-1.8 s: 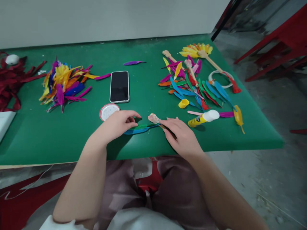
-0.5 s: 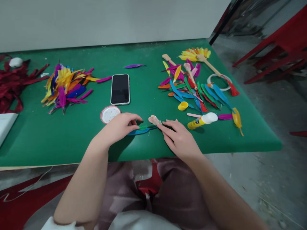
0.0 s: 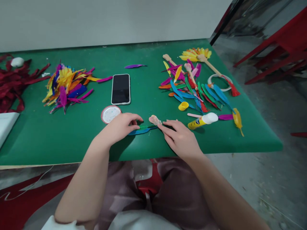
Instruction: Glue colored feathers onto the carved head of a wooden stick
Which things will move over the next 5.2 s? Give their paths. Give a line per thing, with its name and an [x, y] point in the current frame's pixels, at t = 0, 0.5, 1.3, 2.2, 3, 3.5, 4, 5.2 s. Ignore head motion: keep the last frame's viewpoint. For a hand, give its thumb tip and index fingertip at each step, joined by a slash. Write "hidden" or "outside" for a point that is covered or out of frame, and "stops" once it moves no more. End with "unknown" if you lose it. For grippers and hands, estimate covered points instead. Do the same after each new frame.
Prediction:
green feather: [143, 128] [143, 128] [137, 127] [137, 127] [139, 126] [141, 126] stops
left hand: [139, 126]/[143, 122] [137, 126]/[141, 122] [126, 122]/[131, 119] [129, 115]/[133, 114] [133, 122]/[136, 120] [134, 124]/[139, 121] [137, 124]/[140, 121] [138, 124]/[140, 125]

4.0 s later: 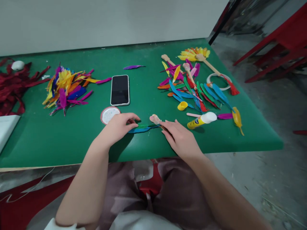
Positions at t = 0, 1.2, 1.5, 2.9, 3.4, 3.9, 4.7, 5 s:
green feather: [141, 126] [142, 126] [142, 126] [141, 127] [139, 126] [135, 127] [142, 127] [142, 126]
left hand: [137, 125]/[140, 121] [137, 124]/[139, 126] [137, 124]/[139, 126] [137, 124]/[139, 126] [133, 124]/[137, 123] [121, 117]/[126, 113] [134, 123]/[140, 126] [136, 124]/[140, 126]

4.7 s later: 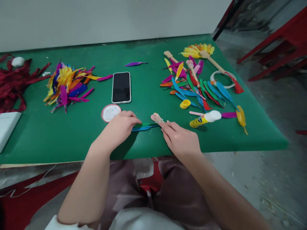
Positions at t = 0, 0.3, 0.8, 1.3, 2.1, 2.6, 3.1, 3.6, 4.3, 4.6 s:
wooden stick with carved head: [160, 123] [160, 122] [160, 122] [160, 123] [164, 127] [167, 131] [168, 136] [161, 135] [164, 136] [163, 140]
green feather: [144, 125] [144, 124] [145, 124] [145, 124] [145, 125] [138, 126] [141, 114] [134, 119] [145, 109] [145, 108]
blue feather: [141, 129] [141, 129] [141, 129] [141, 129] [141, 129] [134, 132] [135, 122] [131, 125] [142, 113] [142, 112]
left hand: [135, 121]/[141, 124] [137, 122]/[142, 124] [141, 127]/[141, 124] [141, 127]/[141, 124] [141, 125]/[142, 122] [128, 115]/[130, 113] [112, 98]/[118, 96] [115, 99]/[118, 96] [122, 102]/[127, 101] [119, 101]/[124, 100]
right hand: [164, 129]/[158, 122] [166, 129]/[159, 122] [167, 130]/[159, 123] [167, 130]/[159, 124] [168, 130]/[167, 121] [173, 136]/[172, 138] [170, 144]/[172, 147] [165, 142]/[164, 138] [162, 140]/[163, 137] [200, 135]/[204, 143]

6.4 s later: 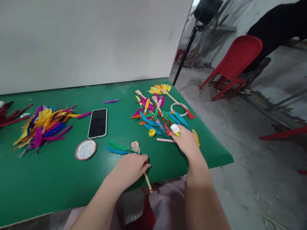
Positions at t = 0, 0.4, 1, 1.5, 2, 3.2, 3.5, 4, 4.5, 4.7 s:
green feather: [118, 147] [118, 147] [118, 147] [119, 147] [128, 150] stops
blue feather: [117, 151] [116, 151] [116, 152] [116, 152] [126, 153] stops
yellow glue stick: [176, 130] [167, 133] [196, 128] [187, 132] [181, 132] [160, 141] [152, 143] [181, 135] [187, 132] [174, 130]
blue feather: hidden hidden [189, 105] [178, 108] [166, 110] [122, 131] [126, 134] [159, 120] [180, 119] [180, 119]
left hand: [149, 165]/[144, 167] [149, 164]/[144, 167] [149, 164]/[144, 168] [150, 156]/[147, 163] [150, 152]/[147, 159] [124, 130]/[122, 131] [128, 132]/[126, 132] [128, 133]/[125, 128] [129, 133]/[127, 129] [129, 133]/[128, 129]
right hand: [172, 134]/[172, 132] [166, 138]/[166, 136] [183, 124]/[189, 126] [174, 126]/[181, 128] [167, 128]/[173, 130] [147, 142]/[151, 142] [141, 147]/[146, 146] [167, 136]/[171, 136] [179, 131]/[182, 132] [168, 131]/[170, 130]

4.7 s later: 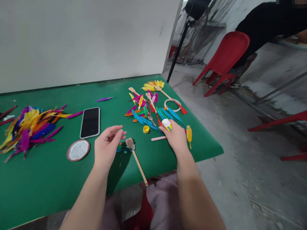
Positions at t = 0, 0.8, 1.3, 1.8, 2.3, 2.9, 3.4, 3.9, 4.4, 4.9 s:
yellow glue stick: [167, 125] [160, 128] [163, 125] [153, 127] [166, 120] [156, 123] [163, 118] [174, 118] [161, 121] [144, 127]
blue feather: hidden hidden hidden hidden hidden hidden hidden [165, 108] [149, 114] [135, 121]
right hand: [162, 126]/[164, 125] [159, 132]/[160, 129] [160, 126]/[161, 124] [147, 132]/[150, 130] [158, 123]/[163, 122] [153, 128]/[154, 124] [156, 122]/[158, 119] [162, 116]/[169, 113] [148, 118]/[155, 117] [130, 129]/[138, 127]

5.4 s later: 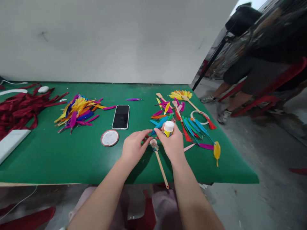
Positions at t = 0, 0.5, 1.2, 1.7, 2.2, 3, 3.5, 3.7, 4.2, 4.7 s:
yellow glue stick: [168, 130] [163, 134] [161, 137] [155, 144] [153, 147] [168, 133] [187, 133] [190, 137] [187, 141] [182, 143]
blue feather: [160, 125] [139, 119] [129, 119] [128, 126] [135, 132] [121, 141] [140, 144] [140, 141] [143, 146] [152, 137]
left hand: [151, 138]/[152, 132] [142, 130]/[141, 128] [139, 130]/[135, 126] [137, 130]/[137, 132] [140, 132]/[142, 138] [130, 135]/[131, 125] [139, 138]/[149, 134] [145, 140]/[153, 137] [148, 142]/[151, 140] [145, 139]/[150, 135]
right hand: [156, 128]/[163, 130] [150, 130]/[157, 133] [148, 135]/[157, 139] [146, 140]/[151, 145] [146, 142]/[148, 147] [162, 133]/[167, 121] [210, 136]/[180, 122] [202, 138]/[184, 130] [209, 134]/[182, 133] [169, 136]/[180, 132]

